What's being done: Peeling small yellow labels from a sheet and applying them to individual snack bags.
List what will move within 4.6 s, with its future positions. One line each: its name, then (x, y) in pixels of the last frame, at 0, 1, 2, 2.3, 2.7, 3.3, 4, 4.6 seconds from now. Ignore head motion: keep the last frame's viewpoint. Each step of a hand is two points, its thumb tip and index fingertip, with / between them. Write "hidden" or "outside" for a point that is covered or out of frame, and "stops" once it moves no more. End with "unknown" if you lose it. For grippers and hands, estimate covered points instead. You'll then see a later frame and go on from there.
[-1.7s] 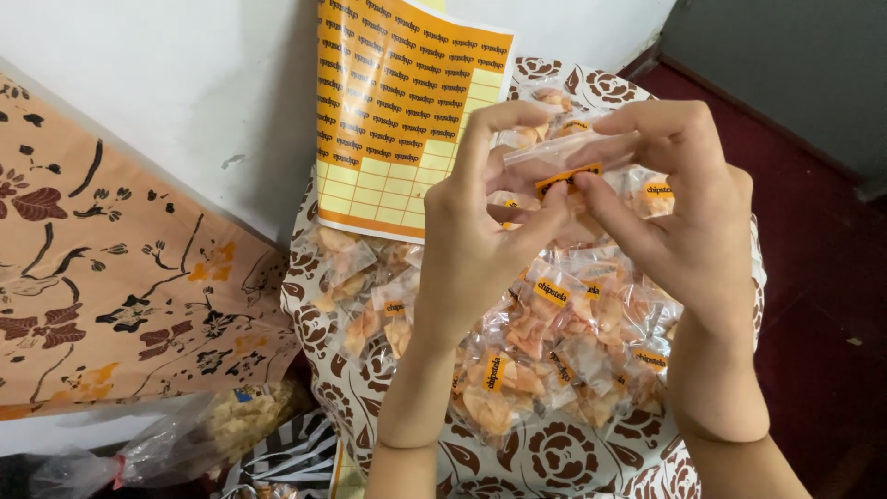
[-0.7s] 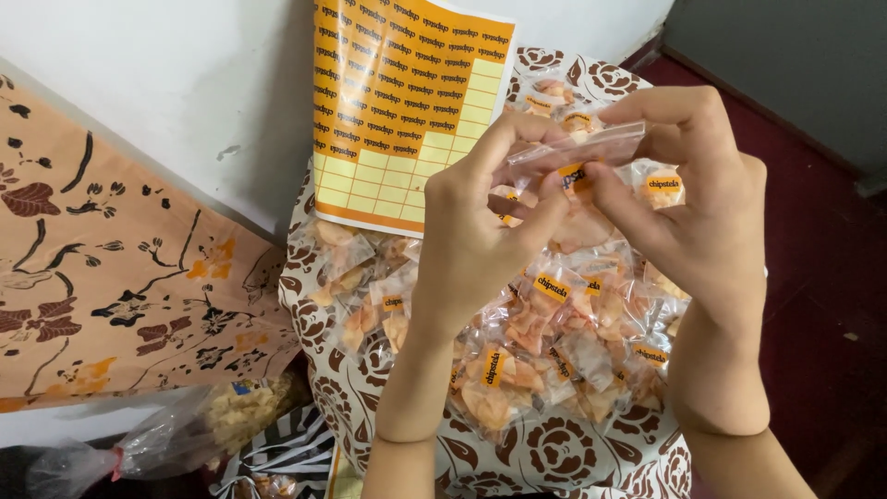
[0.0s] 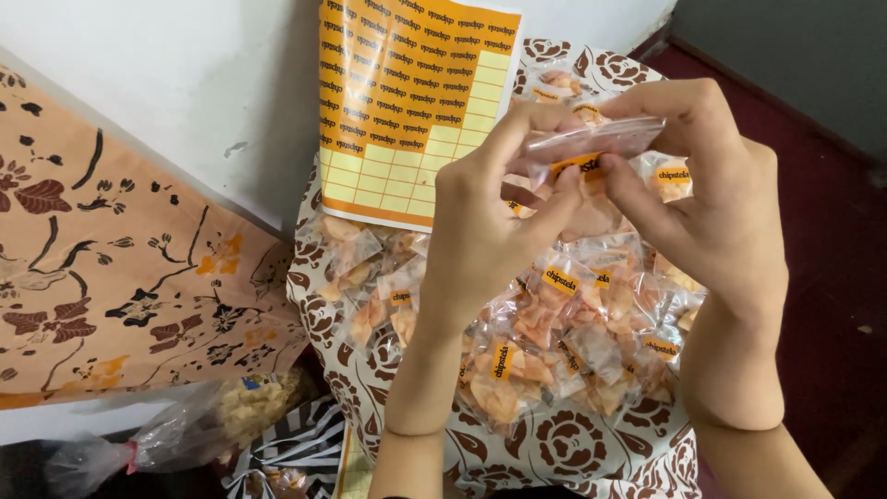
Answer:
clear snack bag with yellow label: (588, 177) (599, 202) (588, 205) (587, 209) (589, 213) (584, 205) stops
left hand: (577, 176)/(579, 135) (596, 200)/(592, 157) (579, 199)/(569, 167) (581, 198)/(564, 168) (580, 198)/(574, 166) (565, 201)/(569, 155) (578, 204)/(567, 144) (580, 204)/(573, 151)
right hand: (608, 152)/(623, 110) (616, 190)/(612, 145) (602, 199)/(600, 152) (598, 196)/(593, 160) (598, 202)/(591, 165) (626, 184)/(594, 150) (593, 204)/(591, 157) (602, 198)/(593, 158)

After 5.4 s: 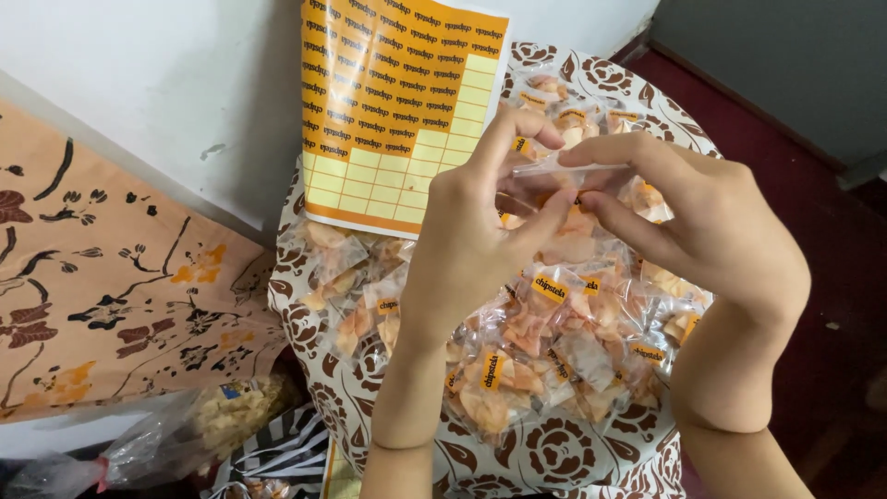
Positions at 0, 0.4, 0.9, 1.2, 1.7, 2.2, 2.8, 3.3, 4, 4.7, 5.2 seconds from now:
clear snack bag with yellow label: (570, 211) (569, 208) (574, 207) (579, 208) (560, 189) (527, 239) stops
sheet of yellow labels: (395, 114) (395, 114) (395, 114) (395, 114) (395, 114) (395, 114) (395, 114) (394, 100) (427, 74) (473, 101) (484, 106)
left hand: (577, 193)/(563, 150) (555, 189)/(552, 158) (577, 191)/(562, 143) (567, 203)/(565, 151) (562, 188)/(545, 136) (461, 160)/(446, 140) (458, 171)/(449, 142) (475, 168)/(466, 142) (499, 155)/(474, 106) (562, 180)/(524, 77) (551, 172)/(518, 116)
right hand: (588, 201)/(574, 164) (591, 193)/(578, 156) (610, 185)/(588, 155) (624, 184)/(589, 155) (578, 175)/(548, 139) (540, 186)/(520, 131) (486, 178)/(482, 129) (477, 184)/(469, 151) (508, 143)/(495, 118) (554, 153)/(524, 105) (552, 151)/(521, 111)

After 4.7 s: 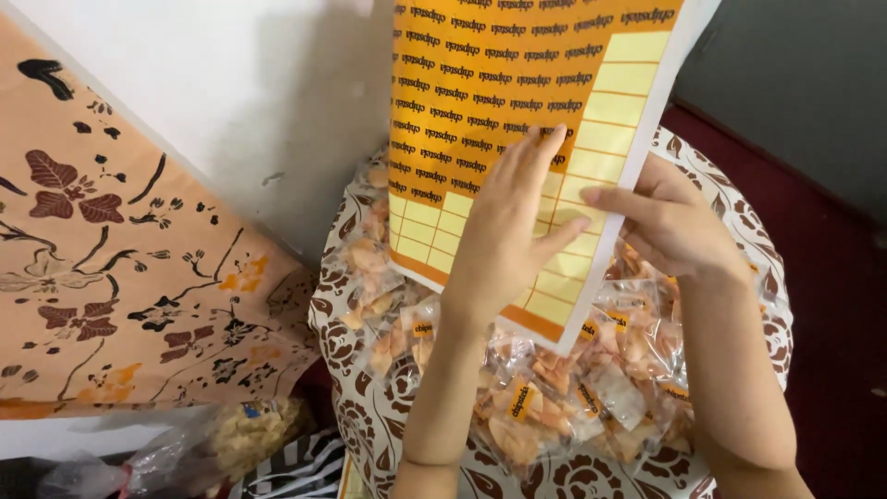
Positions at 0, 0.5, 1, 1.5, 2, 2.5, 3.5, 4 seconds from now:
sheet of yellow labels: (513, 146) (522, 150) (515, 163) (518, 165) (504, 155) (433, 151) stops
small yellow label: (552, 132) (552, 132) (540, 160) (531, 183) (500, 156) (535, 159) (597, 163) (601, 180)
left hand: (592, 217)/(561, 127) (583, 209)/(555, 159) (563, 205)/(551, 168) (548, 199)/(551, 196) (484, 159)/(489, 167) (522, 189)/(503, 187) (562, 174)/(568, 165) (576, 199)/(576, 194)
right hand: (586, 194)/(560, 151) (585, 191)/(557, 155) (582, 198)/(549, 173) (582, 201)/(547, 168) (590, 162)/(602, 86) (613, 161)/(685, 59) (659, 152)/(647, 129) (594, 200)/(583, 175)

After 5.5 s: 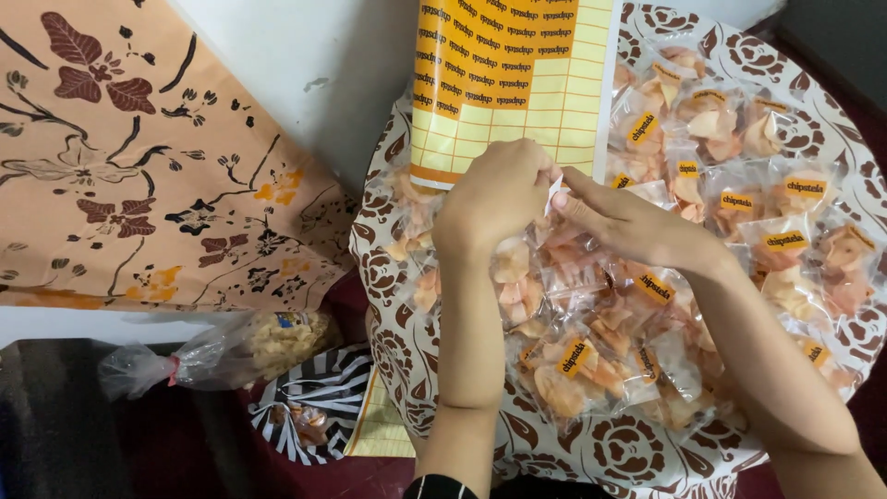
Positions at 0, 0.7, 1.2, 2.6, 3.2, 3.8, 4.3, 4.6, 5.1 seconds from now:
small yellow label: (554, 191) (546, 226) (849, 127) (871, 338) (862, 160) outside (869, 178) outside outside
clear unlabeled snack bag: (565, 243) (565, 243) (683, 199) (775, 162) (778, 157) (787, 125) (774, 136) (781, 127) (811, 146)
left hand: (542, 187)/(550, 193) (521, 178)/(518, 206) (650, 194)/(655, 140) (771, 143)/(830, 94) (777, 120)/(829, 74) (722, 89)/(789, 126) (763, 141)/(792, 92) (769, 125)/(793, 42) (807, 153)/(850, 54)
right hand: (543, 195)/(540, 179) (545, 229)/(530, 233) (844, 132)/(741, 207) (872, 342)/(761, 262) (860, 168)/(836, 159) outside/(782, 184) (867, 190)/(786, 200) outside/(817, 207) outside/(832, 225)

